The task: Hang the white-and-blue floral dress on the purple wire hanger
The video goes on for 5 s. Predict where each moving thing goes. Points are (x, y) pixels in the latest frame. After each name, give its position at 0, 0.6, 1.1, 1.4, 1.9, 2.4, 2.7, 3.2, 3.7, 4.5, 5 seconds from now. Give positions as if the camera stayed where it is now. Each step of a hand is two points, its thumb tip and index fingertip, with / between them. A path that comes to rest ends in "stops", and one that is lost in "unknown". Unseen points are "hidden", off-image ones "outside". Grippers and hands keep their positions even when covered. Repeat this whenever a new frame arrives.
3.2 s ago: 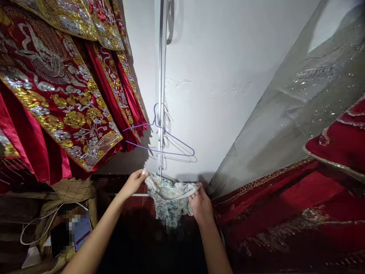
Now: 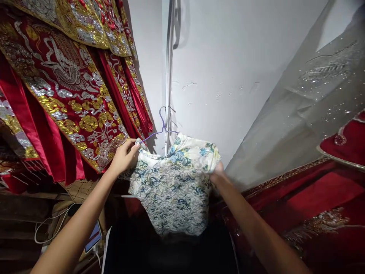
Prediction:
white-and-blue floral dress: (174, 185) (179, 169) (144, 228) (129, 223) (164, 172) (158, 175) (154, 179) (164, 175) (175, 173) (162, 168) (176, 180)
purple wire hanger: (167, 137) (162, 139) (137, 161) (166, 175) (165, 135) (170, 136) stops
left hand: (140, 146)/(141, 144) (143, 143)/(143, 142) (146, 146)/(156, 154) (181, 166)/(183, 160) (146, 185)/(150, 180) unknown
right hand: (215, 146)/(202, 147) (238, 121)/(210, 119) (176, 186)/(173, 163) (187, 193)/(186, 167) (189, 157)/(195, 133) (174, 182)/(173, 186) (167, 192)/(168, 202) (175, 202)/(177, 212) (179, 158)/(176, 164) (172, 173)/(173, 182) (184, 198)/(187, 210)

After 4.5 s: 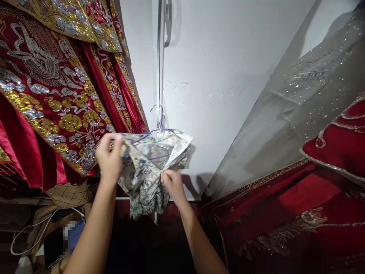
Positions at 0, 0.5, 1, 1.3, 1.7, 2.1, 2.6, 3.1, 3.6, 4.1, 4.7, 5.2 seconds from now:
white-and-blue floral dress: (151, 171) (167, 183) (169, 221) (165, 222) (154, 206) (154, 188) (168, 181) (169, 185) (174, 178) (138, 252) (155, 182) (163, 178)
purple wire hanger: (158, 139) (158, 139) (158, 139) (158, 139) (158, 139) (166, 147) (161, 141) (161, 139) (179, 128) (142, 215) (149, 139) (157, 146)
left hand: (120, 140)/(120, 142) (140, 186)/(139, 188) (166, 197)/(170, 183) (155, 217)/(157, 216) (131, 213)/(128, 221) (131, 152)/(136, 148) (129, 145)/(134, 142) (125, 150)/(125, 150) (149, 141)/(154, 130) (158, 227)/(161, 225) (56, 194)/(59, 192) (134, 183)/(134, 178)
right hand: (162, 176)/(163, 185) (174, 203)/(176, 215) (167, 214)/(161, 208) (180, 184)/(174, 179) (169, 164)/(164, 162) (181, 170)/(176, 169) (198, 160)/(196, 158) (206, 150)/(194, 149) (223, 165)/(217, 160) (176, 185)/(175, 175) (192, 135)/(188, 137) (206, 146)/(200, 147)

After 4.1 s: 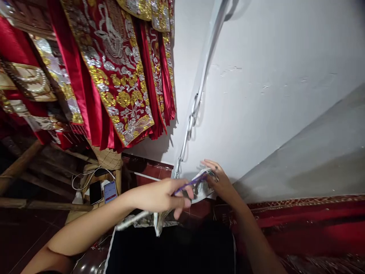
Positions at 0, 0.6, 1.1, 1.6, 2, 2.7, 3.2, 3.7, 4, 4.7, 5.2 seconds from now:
white-and-blue floral dress: (165, 215) (182, 166) (191, 164) (191, 168) (197, 184) (197, 165) (199, 168) (190, 165) (186, 167) (177, 161) (194, 160)
purple wire hanger: (189, 184) (183, 124) (195, 131) (193, 125) (208, 156) (206, 114) (215, 130) (201, 116) (204, 133) (206, 126) (206, 126)
left hand: (191, 201)/(192, 201) (109, 153)/(110, 153) (164, 161)/(164, 158) (176, 147)/(175, 148) (184, 166)/(186, 171) (177, 147)/(180, 151) (183, 158)/(186, 157) (182, 143)/(184, 145) (183, 160)/(180, 167) (175, 171)/(175, 171) (183, 188)/(183, 189)
right hand: (204, 173)/(203, 164) (235, 127)/(228, 129) (251, 141)/(240, 142) (245, 128)/(236, 127) (256, 169)/(248, 168) (277, 120)/(256, 121) (281, 153)/(268, 154) (264, 124)/(249, 124) (251, 157)/(240, 154) (183, 177)/(184, 191) (190, 168)/(188, 176)

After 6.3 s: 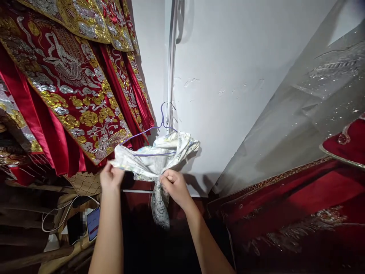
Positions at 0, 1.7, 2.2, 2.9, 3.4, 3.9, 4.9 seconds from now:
white-and-blue floral dress: (159, 166) (168, 183) (183, 176) (175, 170) (147, 229) (168, 167) (157, 175)
purple wire hanger: (160, 139) (176, 143) (169, 136) (150, 134) (163, 173) (181, 128) (166, 131)
left hand: (111, 159)/(113, 156) (145, 149)/(148, 145) (139, 139)/(140, 139) (145, 136)/(142, 140) (185, 158)/(186, 164) unknown
right hand: (161, 177)/(165, 186) (191, 163)/(189, 163) (215, 147)/(214, 144) (237, 140)/(197, 139) unknown

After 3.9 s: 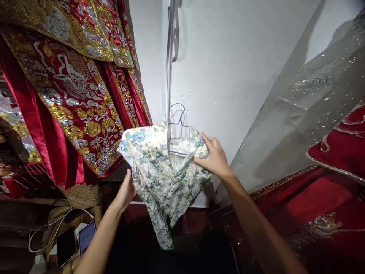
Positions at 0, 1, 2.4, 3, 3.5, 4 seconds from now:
white-and-blue floral dress: (167, 175) (156, 184) (162, 172) (158, 164) stops
purple wire hanger: (178, 135) (164, 139) stops
right hand: (195, 160)/(201, 135) (166, 196)/(167, 208) (175, 168)/(172, 171) (182, 239)/(181, 241) (171, 246)/(173, 249) (171, 249)/(173, 252)

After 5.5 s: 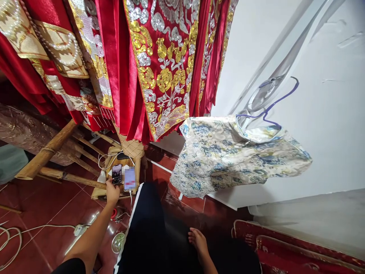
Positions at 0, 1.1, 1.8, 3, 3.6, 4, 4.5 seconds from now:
white-and-blue floral dress: (231, 156) (231, 156) (231, 156) (224, 172) (273, 267) (238, 239) (205, 195)
left hand: (116, 186)/(112, 179) (124, 168)/(116, 167) (149, 190)/(149, 181) (172, 142)/(176, 141) (294, 255)/(298, 257) (210, 215)/(198, 217) (178, 179)/(172, 180)

